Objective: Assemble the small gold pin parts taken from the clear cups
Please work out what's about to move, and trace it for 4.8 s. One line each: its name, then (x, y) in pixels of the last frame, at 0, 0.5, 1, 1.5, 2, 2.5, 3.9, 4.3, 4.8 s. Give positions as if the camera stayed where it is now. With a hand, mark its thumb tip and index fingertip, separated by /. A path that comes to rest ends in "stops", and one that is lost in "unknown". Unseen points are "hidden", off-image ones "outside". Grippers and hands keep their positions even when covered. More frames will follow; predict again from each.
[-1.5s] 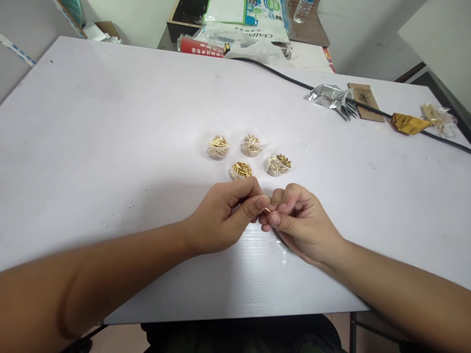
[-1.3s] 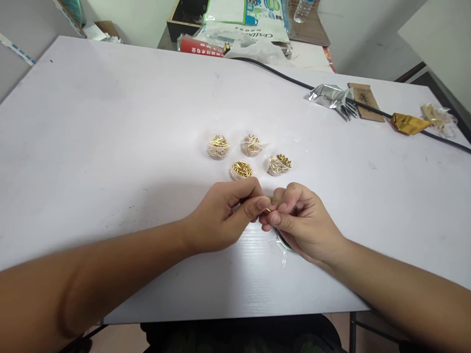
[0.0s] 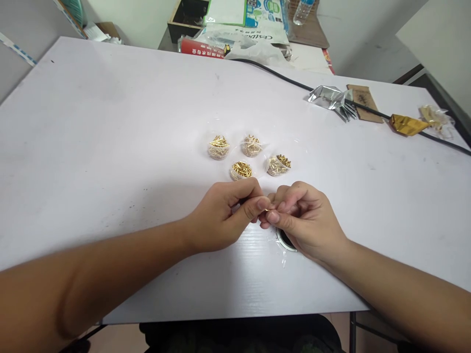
left hand: (278, 205)/(257, 218) (274, 207)/(257, 217) (277, 206)/(257, 219) (282, 203)/(259, 218) (284, 211)/(260, 223) (282, 206)/(261, 224) (282, 204)/(259, 222) (278, 200)/(259, 220) (277, 196)/(263, 216)
right hand: (269, 217)/(288, 211) (266, 214)/(293, 205) (270, 217)/(318, 242) (270, 217)/(323, 252) (272, 221)/(324, 249) (275, 221)/(321, 238) (272, 217)/(322, 254) (273, 215)/(318, 258) (271, 211)/(314, 251)

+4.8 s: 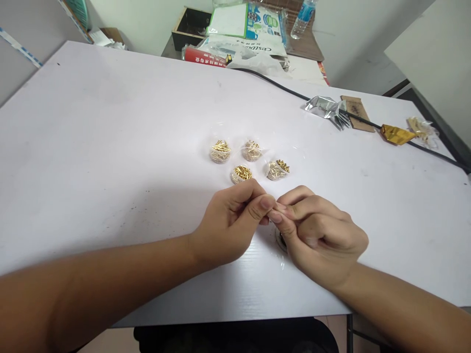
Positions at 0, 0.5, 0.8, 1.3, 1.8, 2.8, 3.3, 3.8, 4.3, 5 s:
left hand: (279, 199)/(265, 218) (283, 203)/(264, 225) (282, 203)/(260, 226) (281, 200)/(258, 221) (271, 192)/(256, 217) (289, 218)/(264, 220) (279, 206)/(269, 216) (279, 206)/(262, 215) (279, 202)/(262, 212) (271, 198)/(255, 209)
right hand: (272, 213)/(313, 251) (274, 214)/(314, 250) (271, 212)/(312, 249) (267, 210)/(301, 242) (268, 208)/(308, 240) (276, 209)/(280, 210) (285, 199)/(285, 222) (281, 195)/(278, 221) (279, 197)/(276, 216) (274, 203)/(276, 215)

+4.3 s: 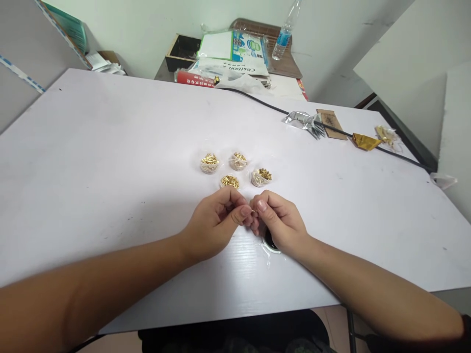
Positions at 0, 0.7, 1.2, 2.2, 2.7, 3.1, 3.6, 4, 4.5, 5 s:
small gold pin: (252, 211) (249, 208) (250, 212) (252, 218) stops
left hand: (256, 205)/(244, 215) (251, 202)/(239, 212) (249, 206)/(239, 216) (251, 212)/(241, 219) (258, 214)/(242, 220) (260, 214)/(243, 221) (258, 216)/(242, 221) (255, 217)/(242, 224) (252, 215)/(242, 222) (251, 215)/(242, 222)
right hand: (257, 201)/(257, 218) (253, 206)/(257, 217) (254, 212)/(258, 221) (253, 219)/(259, 226) (257, 218)/(260, 226) (258, 219)/(261, 227) (256, 223)/(261, 229) (257, 224)/(260, 230) (255, 223)/(258, 229) (253, 223)/(257, 229)

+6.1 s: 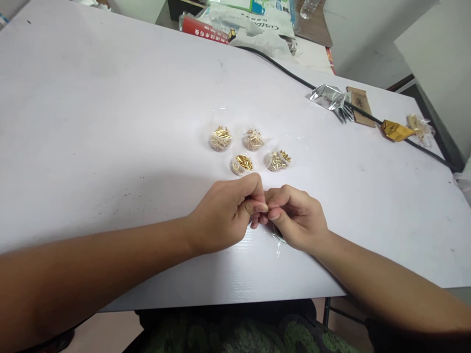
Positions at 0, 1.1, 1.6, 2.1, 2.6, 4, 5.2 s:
small gold pin: (267, 210) (267, 208) (271, 204) (269, 197) (270, 199) (271, 201) (268, 197)
left hand: (265, 201)/(256, 213) (263, 200)/(255, 213) (270, 199)/(260, 208) (268, 193)/(257, 202) (270, 195)/(256, 204) (270, 194)/(257, 209) (265, 190)/(255, 205)
right hand: (268, 212)/(273, 221) (269, 211)/(273, 219) (272, 205)/(272, 216) (275, 206)/(278, 206) (273, 205)/(273, 201) (277, 200)/(273, 191) (269, 196)/(264, 184)

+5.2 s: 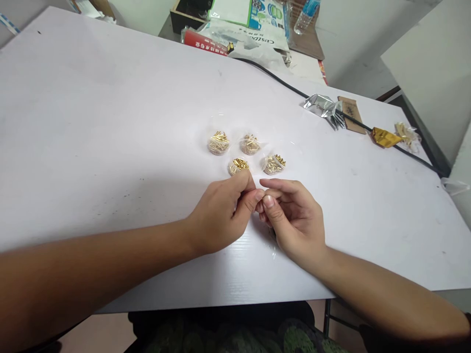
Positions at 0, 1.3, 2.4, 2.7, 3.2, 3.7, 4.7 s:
left hand: (261, 192)/(251, 206) (261, 194)/(254, 207) (265, 189)/(253, 207) (263, 185)/(251, 206) (267, 191)/(253, 207) (278, 194)/(255, 209) (276, 193)/(251, 210)
right hand: (264, 197)/(260, 186) (263, 201)/(254, 179) (268, 203)/(260, 183) (272, 195)/(271, 193) (265, 203)/(268, 199) (268, 205)/(273, 205) (264, 211)/(272, 208)

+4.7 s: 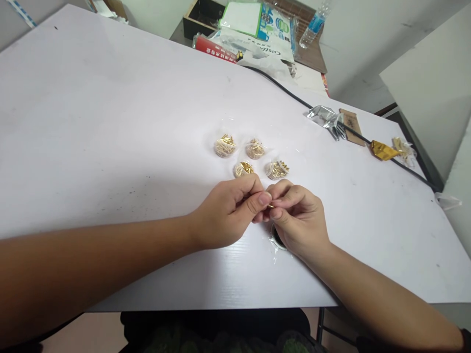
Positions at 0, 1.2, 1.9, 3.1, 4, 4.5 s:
left hand: (283, 196)/(257, 212) (271, 200)/(255, 211) (268, 201)/(252, 211) (274, 198)/(251, 209) stops

